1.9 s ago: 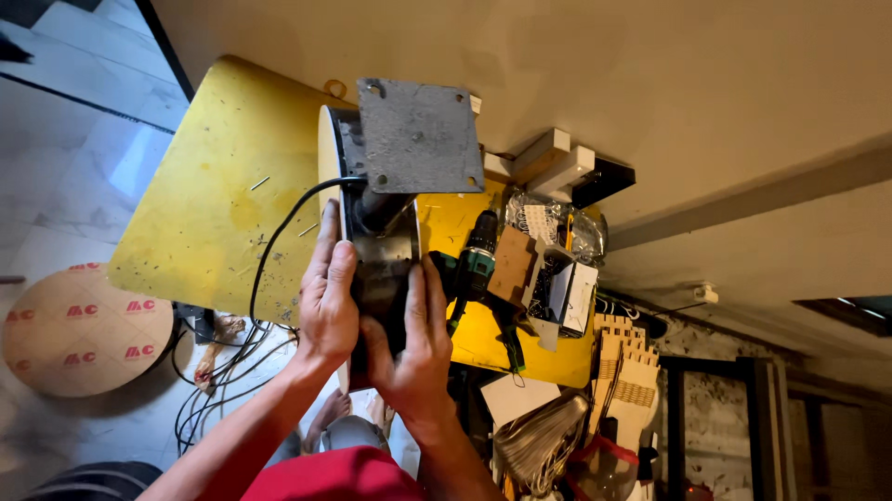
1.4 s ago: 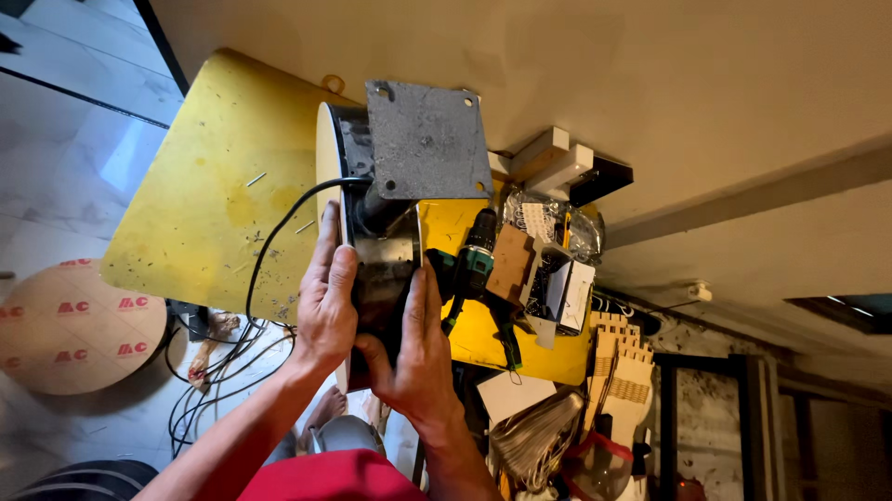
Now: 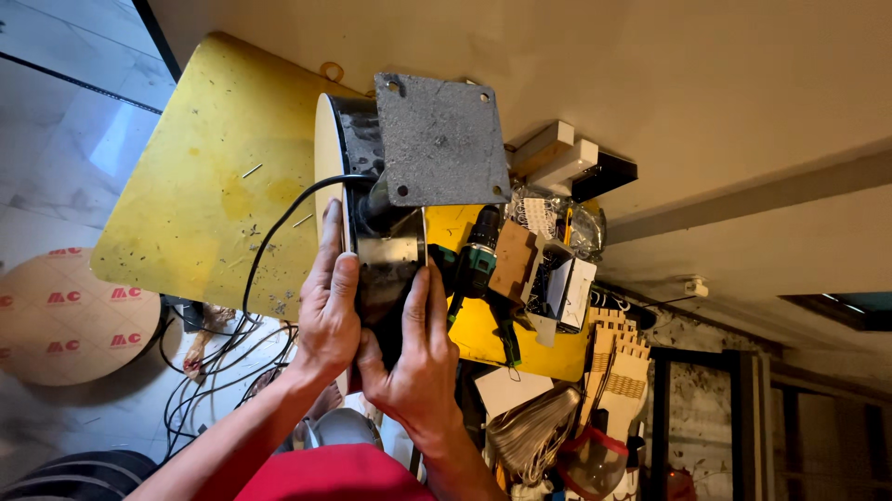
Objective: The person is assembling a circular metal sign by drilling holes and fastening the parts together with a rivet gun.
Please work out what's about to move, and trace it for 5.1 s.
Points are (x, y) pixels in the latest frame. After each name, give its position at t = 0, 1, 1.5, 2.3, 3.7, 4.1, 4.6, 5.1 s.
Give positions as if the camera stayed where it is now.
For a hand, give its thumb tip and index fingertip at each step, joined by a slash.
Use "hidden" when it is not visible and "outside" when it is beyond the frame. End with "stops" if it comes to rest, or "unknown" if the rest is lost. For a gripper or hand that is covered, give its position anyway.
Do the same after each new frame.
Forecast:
teal and black cordless drill: (474, 257) (474, 257) (474, 257) (474, 257) (474, 257) (474, 257) (475, 262) (566, 309)
left hand: (347, 257)/(333, 207) (372, 267)/(335, 201) (389, 259)/(340, 188) (387, 262)/(336, 189) (387, 260)/(337, 188) (384, 262)/(335, 190) (389, 255)/(340, 184) (388, 246)/(338, 175)
right hand: (365, 331)/(422, 269) (357, 337)/(418, 275) (356, 341)/(414, 281) (363, 118)/(389, 104) (463, 184)/(471, 162) (495, 307)/(510, 287) (434, 260)/(454, 254) (535, 286)/(537, 289)

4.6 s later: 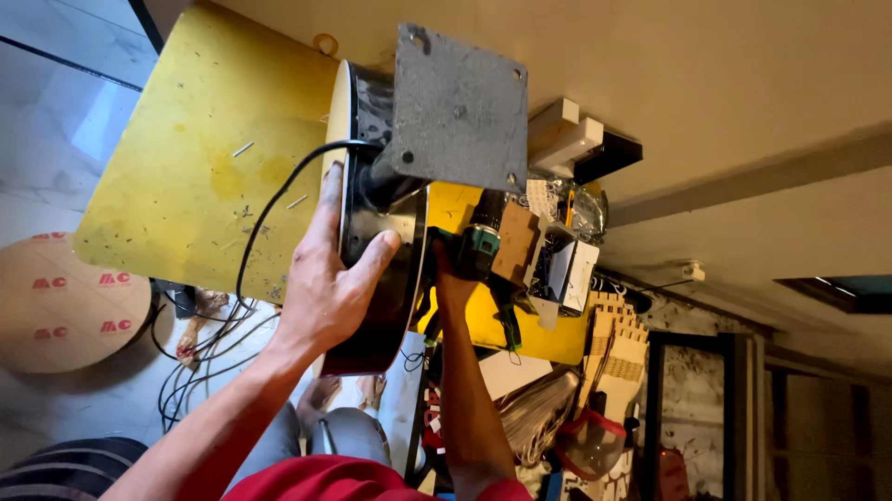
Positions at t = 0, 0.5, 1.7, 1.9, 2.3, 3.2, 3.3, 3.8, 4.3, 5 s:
round black metal sign with mounting bracket and cord: (381, 214) (369, 209) (351, 206) stops
teal and black cordless drill: (478, 245) (569, 338) (404, 272) (418, 262) (456, 253) (482, 246) (488, 246) (478, 245) (480, 252) (467, 260)
right hand: (434, 244)/(454, 237) (541, 269)/(543, 272) (582, 303)/(529, 222) (571, 299)/(520, 224) (576, 308)/(560, 297) (585, 303)/(572, 291) (585, 296)/(586, 285) (594, 302)/(575, 290) (555, 298)/(582, 291) (560, 291)/(577, 302)

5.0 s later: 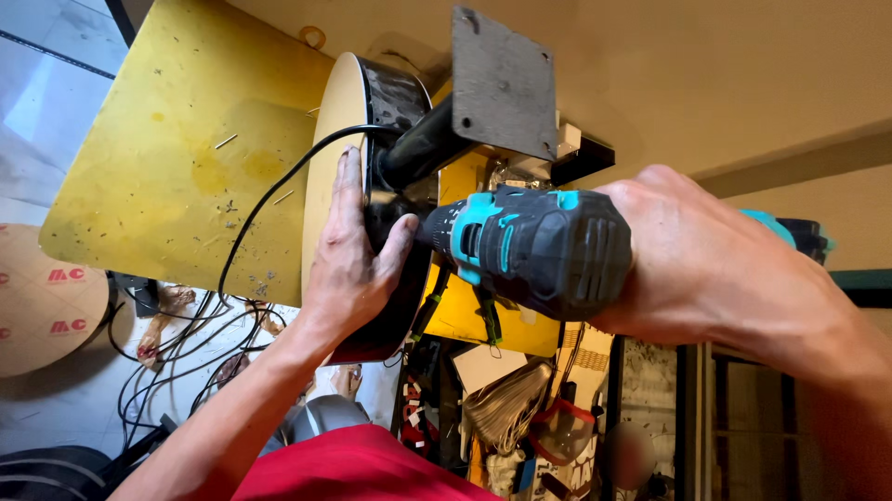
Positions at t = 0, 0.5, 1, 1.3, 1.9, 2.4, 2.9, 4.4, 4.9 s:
round black metal sign with mounting bracket and cord: (374, 198) (374, 201) (373, 204) (374, 203) (377, 200) (396, 204) (401, 206) (405, 226) (401, 226)
teal and black cordless drill: (532, 248) (530, 251) (529, 251) (502, 256) (691, 292) (545, 250) (534, 230) (553, 288) (553, 288)
left hand: (408, 221)/(353, 155) (406, 224)/(352, 158) (406, 226)/(352, 158) (407, 229)/(356, 159) (408, 225)/(350, 155) (406, 222)/(356, 149) (410, 227)/(361, 153) (404, 235)/(364, 168) (402, 235)/(361, 170)
right hand: (583, 278)/(598, 288) (580, 294)/(613, 286) (582, 286)/(583, 292) (556, 291)/(572, 301) (654, 331)/(661, 301) (451, 232)/(468, 229) (438, 222)/(441, 230) (523, 270)/(517, 271) (522, 262)/(524, 254)

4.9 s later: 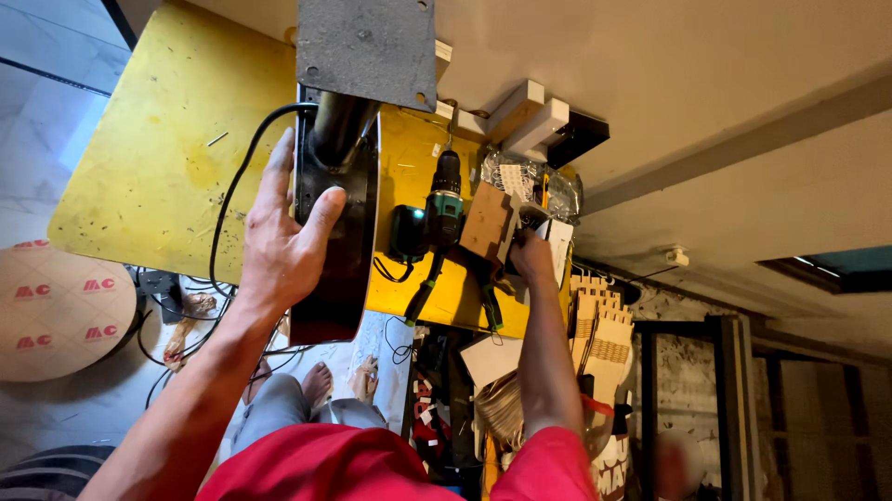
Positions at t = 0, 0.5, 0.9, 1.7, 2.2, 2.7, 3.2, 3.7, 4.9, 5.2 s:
small silver blind rivet: hidden (447, 231) (401, 202) (416, 219) (384, 191) (380, 199) (390, 201) (401, 203) hidden hidden
left hand: (334, 191)/(288, 128) (338, 188)/(289, 127) (318, 182)/(288, 131) (336, 188)/(289, 134) (337, 188)/(285, 134) (335, 187)/(288, 133) (334, 188)/(288, 133) (347, 191)/(286, 134) (317, 171)/(287, 128) (340, 186)/(288, 134)
right hand: (514, 246)/(516, 239) (460, 226)/(468, 210) (405, 201)/(409, 187) (436, 213)/(434, 202) (398, 193)/(403, 188) (393, 203)/(401, 197) (373, 239)/(383, 233) (420, 201)/(405, 180) (385, 312)/(376, 316) (412, 220)/(401, 209)

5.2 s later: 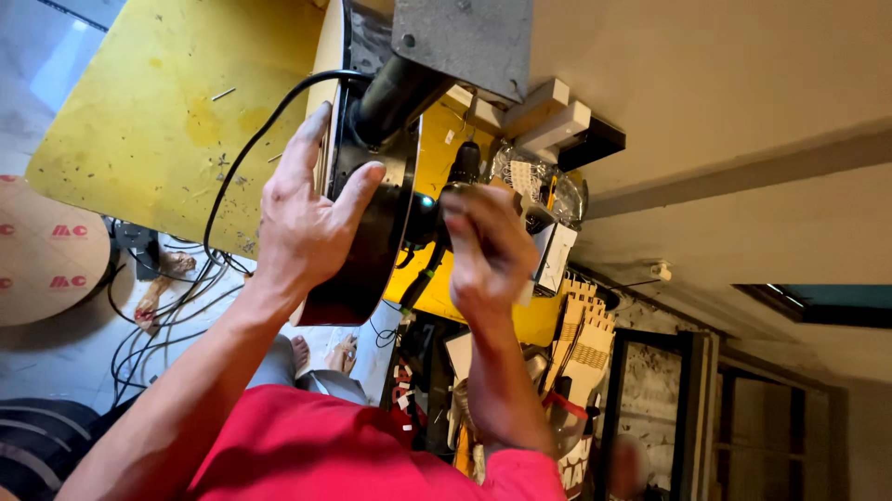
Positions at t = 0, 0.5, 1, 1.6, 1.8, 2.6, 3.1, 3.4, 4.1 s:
round black metal sign with mounting bracket and cord: (367, 160) (358, 157) (354, 155) (358, 152) (361, 152) (357, 154) (348, 149) (345, 145) (353, 145)
small silver blind rivet: hidden (393, 180) (385, 179) (386, 173) (389, 170) (392, 167) (389, 161) (390, 156) (401, 175)
left hand: (378, 169)/(327, 105) (376, 166)/(326, 104) (372, 163)/(324, 102) (375, 163)/(325, 104) (376, 160)/(327, 99) (379, 159)/(327, 91) (382, 157)/(327, 79) (384, 158)/(325, 75) (385, 166)/(327, 82)
right hand: (452, 215)/(443, 203) (404, 191)/(400, 178) (399, 197)/(389, 197) (400, 186)/(390, 183) (405, 178)/(396, 174) (404, 171)/(393, 169) (398, 167)/(382, 163) (391, 163)/(383, 153) (437, 190)/(435, 138)

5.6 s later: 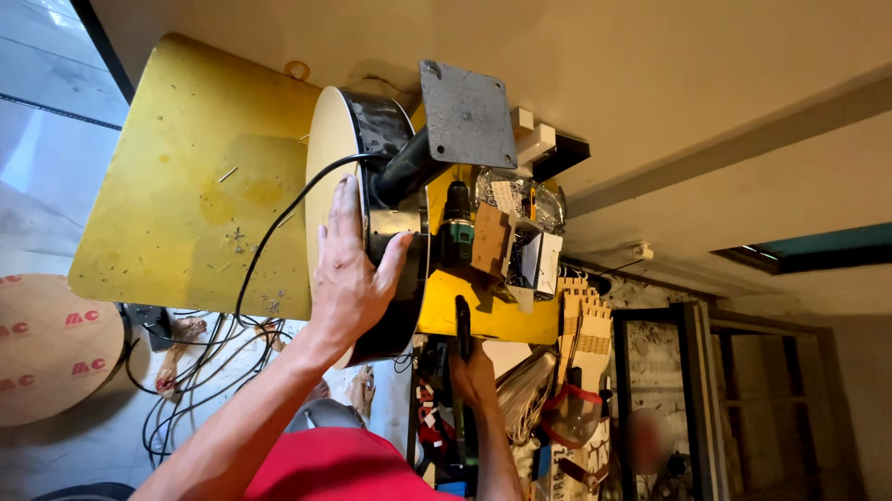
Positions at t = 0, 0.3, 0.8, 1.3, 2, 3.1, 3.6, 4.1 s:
black hand rivet gun with green grips: (464, 348) (499, 345) (501, 320) (502, 321) (505, 329) (508, 311) (497, 302) (519, 319)
left hand: (410, 236)/(353, 175) (407, 237)/(354, 180) (411, 243)/(355, 181) (410, 244)/(356, 185) (411, 250)/(356, 188) (415, 245)/(360, 185) (415, 251)/(361, 188) (416, 259)/(361, 196)
right hand: (452, 352)/(463, 339) (482, 352)/(480, 348) (471, 316)/(474, 331) (475, 319)/(483, 341) (483, 315)/(502, 348) (475, 313)/(499, 329) (468, 311)/(495, 320) (494, 342)/(506, 344)

